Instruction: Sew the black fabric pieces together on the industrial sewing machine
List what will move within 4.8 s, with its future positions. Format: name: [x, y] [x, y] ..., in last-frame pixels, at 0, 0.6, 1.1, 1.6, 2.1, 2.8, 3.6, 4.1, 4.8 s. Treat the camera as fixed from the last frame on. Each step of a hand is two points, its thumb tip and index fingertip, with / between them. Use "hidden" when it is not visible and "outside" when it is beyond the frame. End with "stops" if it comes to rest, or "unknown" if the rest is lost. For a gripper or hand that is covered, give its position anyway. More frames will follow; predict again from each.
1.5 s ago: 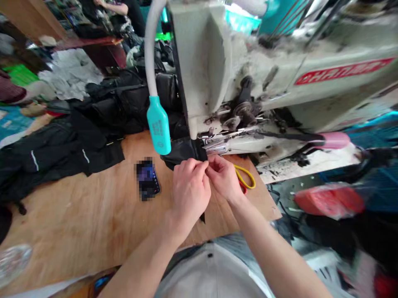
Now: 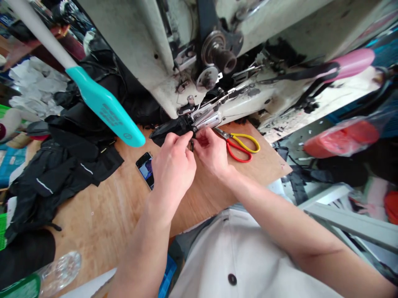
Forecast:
left hand: [183, 147]/[189, 132] [186, 150]/[191, 132] [192, 145]/[196, 129] [192, 143]/[199, 135] [194, 144]/[199, 133] [192, 146]/[198, 139] [198, 137]/[200, 133] [189, 135]/[192, 127] [181, 132]/[186, 127]
right hand: [194, 141]/[197, 142] [192, 137]/[197, 139] [198, 137]/[195, 136] [199, 144]/[196, 143] [197, 142]/[194, 135] [202, 149]/[200, 145] [204, 147]/[200, 145] [200, 139]/[195, 135] [197, 134]/[196, 136]

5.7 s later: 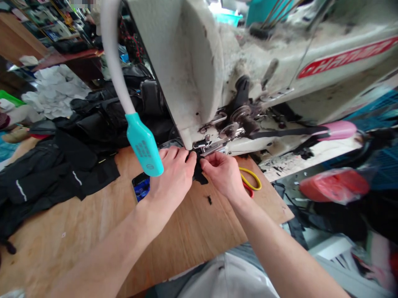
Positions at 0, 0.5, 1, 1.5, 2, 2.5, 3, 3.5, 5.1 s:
black fabric pouch piece: [182, 157] [178, 154] [177, 153] [177, 155] [187, 162] [184, 163] [187, 164] [183, 162] [183, 165]
left hand: [188, 160]/[194, 155] [187, 162]/[192, 155] [187, 167]/[192, 159] [188, 167]/[194, 155] [198, 174]/[199, 162] [196, 177]/[197, 159] [204, 173]/[204, 162] [205, 170]/[206, 160] [196, 176]/[198, 171]
right hand: [201, 161]/[203, 166] [198, 164]/[202, 167] [196, 170]/[199, 166] [197, 176]/[198, 168] [210, 177]/[207, 170] [202, 168]/[204, 171] [208, 167]/[211, 169] [202, 163]/[205, 166] unknown

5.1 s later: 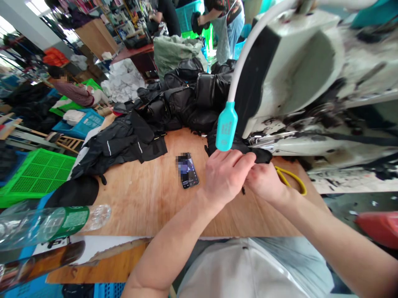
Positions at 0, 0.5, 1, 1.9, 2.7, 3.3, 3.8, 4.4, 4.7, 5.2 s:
black fabric pouch piece: [239, 150] [242, 152] [241, 154] [237, 153] [236, 153] [230, 147] [230, 145] [226, 140] [226, 142] [232, 146]
left hand: [252, 160]/[253, 157] [251, 164]/[254, 161] [254, 171]/[257, 168] [263, 177]/[264, 168] [244, 177]/[256, 170] [247, 163]/[257, 156] [240, 157]/[250, 155] [242, 151]/[247, 150] [235, 144]/[239, 141] [231, 143]/[239, 139]

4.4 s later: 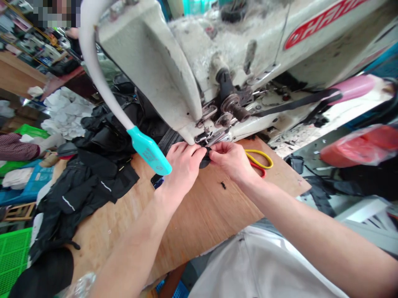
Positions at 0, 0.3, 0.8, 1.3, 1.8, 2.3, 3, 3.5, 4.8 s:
black fabric pouch piece: [180, 149] [182, 151] [190, 152] [193, 154] [194, 164] [194, 164] [198, 163] [198, 164] [197, 174]
left hand: [199, 154]/[204, 150] [192, 149]/[195, 143] [187, 149]/[195, 141] [190, 153]/[203, 148] [195, 154]/[204, 151] [196, 154]/[206, 152] [201, 152]/[205, 151] [200, 153]/[204, 150] [204, 155]/[203, 150]
right hand: [209, 155]/[209, 154] [210, 155]/[210, 153] [208, 158]/[209, 154] [205, 160]/[209, 154] [212, 163]/[213, 158] [211, 163]/[212, 158] [205, 157]/[209, 153] [204, 155]/[208, 153] [211, 160]/[213, 159]

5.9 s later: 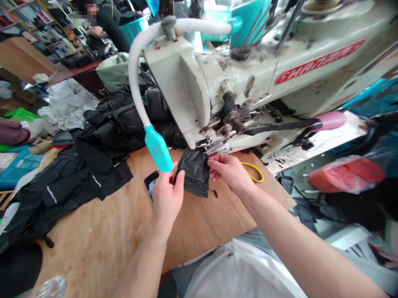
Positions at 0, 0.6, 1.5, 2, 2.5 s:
black fabric pouch piece: [194, 171] [199, 171] [193, 160] [184, 148] [186, 157]
scissors with red and yellow handles: [251, 172] [251, 172] [251, 172] [251, 172] [239, 191]
left hand: [181, 171]/[176, 163] [183, 174]/[181, 168] [183, 161]/[176, 156] [172, 147]/[163, 141] [172, 160]/[164, 160]
right hand: [205, 162]/[211, 166] [203, 160]/[212, 164] [202, 156]/[207, 160] [224, 170]/[223, 169] [240, 199]/[239, 192]

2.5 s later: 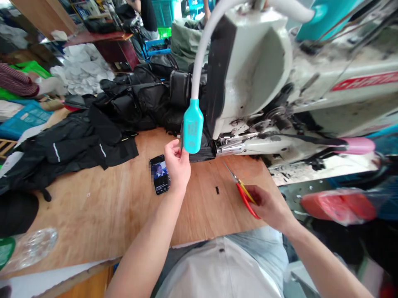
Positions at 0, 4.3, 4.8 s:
scissors with red and yellow handles: [244, 192] [252, 177] [252, 177]
left hand: [187, 146]/[178, 145] [203, 211]/[219, 212] [213, 194]/[229, 198]

